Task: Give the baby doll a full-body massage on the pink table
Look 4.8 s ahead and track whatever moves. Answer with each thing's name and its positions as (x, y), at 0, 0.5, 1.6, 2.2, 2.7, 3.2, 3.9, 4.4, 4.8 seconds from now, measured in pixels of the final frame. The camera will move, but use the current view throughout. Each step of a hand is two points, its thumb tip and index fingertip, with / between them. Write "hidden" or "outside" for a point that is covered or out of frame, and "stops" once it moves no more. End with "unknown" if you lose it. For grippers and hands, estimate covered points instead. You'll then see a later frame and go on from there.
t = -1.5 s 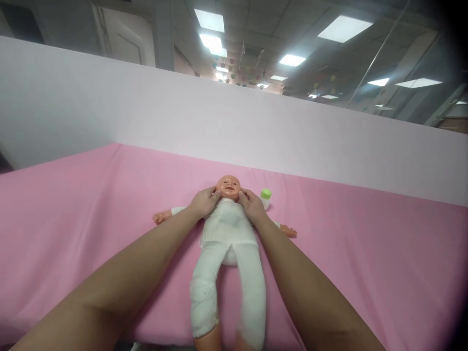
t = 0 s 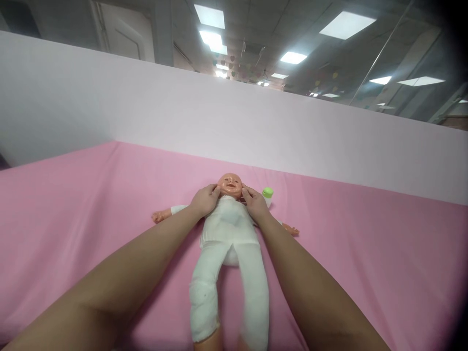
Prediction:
left hand: (220, 187)/(221, 188) (228, 192)/(222, 191) (219, 182)/(221, 188) (258, 172)/(261, 183) (235, 175)/(246, 182) (203, 183)/(226, 189) (197, 182)/(226, 189) (209, 188)/(235, 195) (198, 181)/(224, 186)
right hand: (242, 188)/(241, 184) (233, 194)/(239, 186) (246, 190)/(241, 189) (264, 194)/(259, 185) (265, 193)/(259, 183) (203, 255)/(208, 208) (205, 253)/(211, 206) (199, 270)/(207, 212) (207, 257)/(209, 211)

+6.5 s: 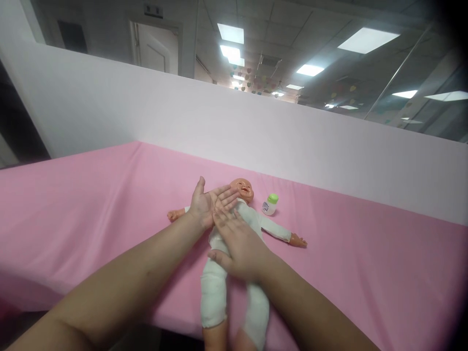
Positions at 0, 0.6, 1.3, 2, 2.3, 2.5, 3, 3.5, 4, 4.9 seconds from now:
left hand: (204, 177)/(231, 185) (216, 180)/(244, 192) (215, 181)/(241, 192) (233, 215)/(233, 202) (232, 226)/(234, 204) (232, 232)/(236, 206) (240, 267)/(258, 231) (236, 222)/(242, 207) (234, 220)/(236, 205) (240, 264)/(257, 231)
right hand: (206, 255)/(211, 214) (205, 245)/(218, 203) (201, 253)/(208, 208) (247, 266)/(236, 239) (238, 292)/(224, 246) (244, 263)/(237, 224) (258, 228)/(252, 210) (257, 231)/(248, 211) (239, 313)/(219, 254) (257, 233)/(249, 213)

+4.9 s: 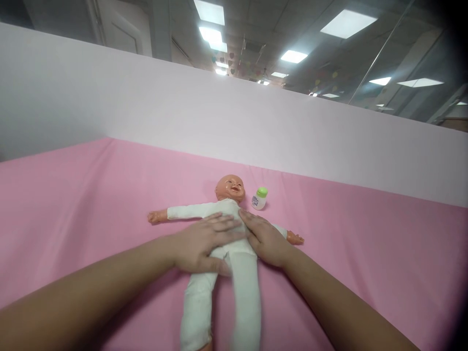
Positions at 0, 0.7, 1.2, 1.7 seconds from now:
left hand: (230, 274)/(247, 233) (219, 220)/(222, 204) (222, 226)/(227, 209) (229, 247)/(241, 224)
right hand: (248, 233)/(238, 212) (228, 331)/(204, 270) (247, 227)/(242, 208) (245, 231)/(238, 210)

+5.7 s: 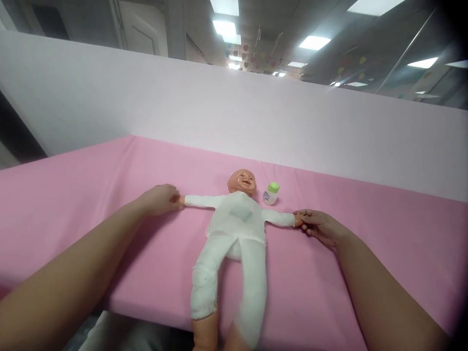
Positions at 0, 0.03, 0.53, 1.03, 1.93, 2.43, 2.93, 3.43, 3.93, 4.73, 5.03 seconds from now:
right hand: (298, 218)/(295, 217) (298, 218)/(295, 217) (295, 211)/(299, 216) (302, 215)/(300, 211) (301, 212)/(299, 209) (297, 209)/(301, 208) (298, 208)/(297, 215) (299, 217)/(297, 210) (298, 210)/(297, 216) (293, 209)/(296, 213) (298, 209)/(296, 213)

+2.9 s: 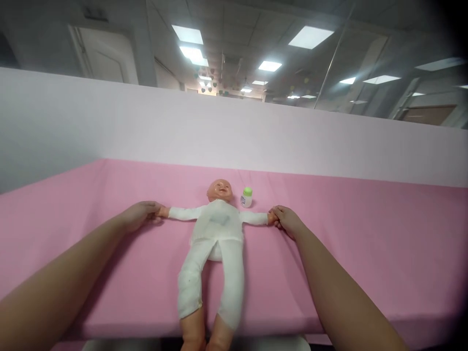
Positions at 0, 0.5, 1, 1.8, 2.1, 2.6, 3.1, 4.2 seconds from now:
left hand: (163, 208)/(163, 208) (163, 210)/(165, 207) (164, 204)/(163, 208) (165, 205)/(162, 209) (164, 206)/(163, 207) (166, 206)/(161, 210) (165, 211)/(164, 208) (174, 204)/(175, 207)
right hand: (270, 206)/(271, 212) (271, 213)/(270, 208) (270, 208)/(271, 213) (265, 207)/(269, 211) (269, 207)/(269, 210) (267, 211)/(272, 215) (268, 215)/(267, 209) (260, 211)/(262, 213)

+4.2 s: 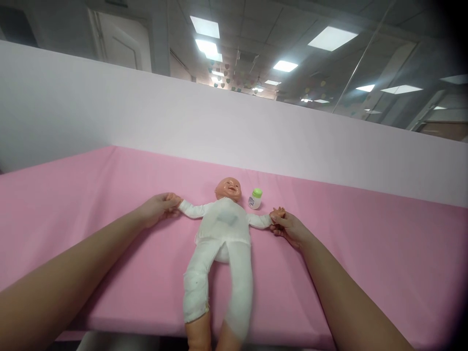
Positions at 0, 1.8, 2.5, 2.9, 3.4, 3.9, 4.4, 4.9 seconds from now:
right hand: (271, 216)/(271, 218) (267, 210)/(277, 197) (265, 211)/(270, 197) (269, 214)/(276, 208) (245, 239)/(236, 232) (269, 207)/(276, 197) (266, 207)/(277, 199) (250, 223)/(246, 208)

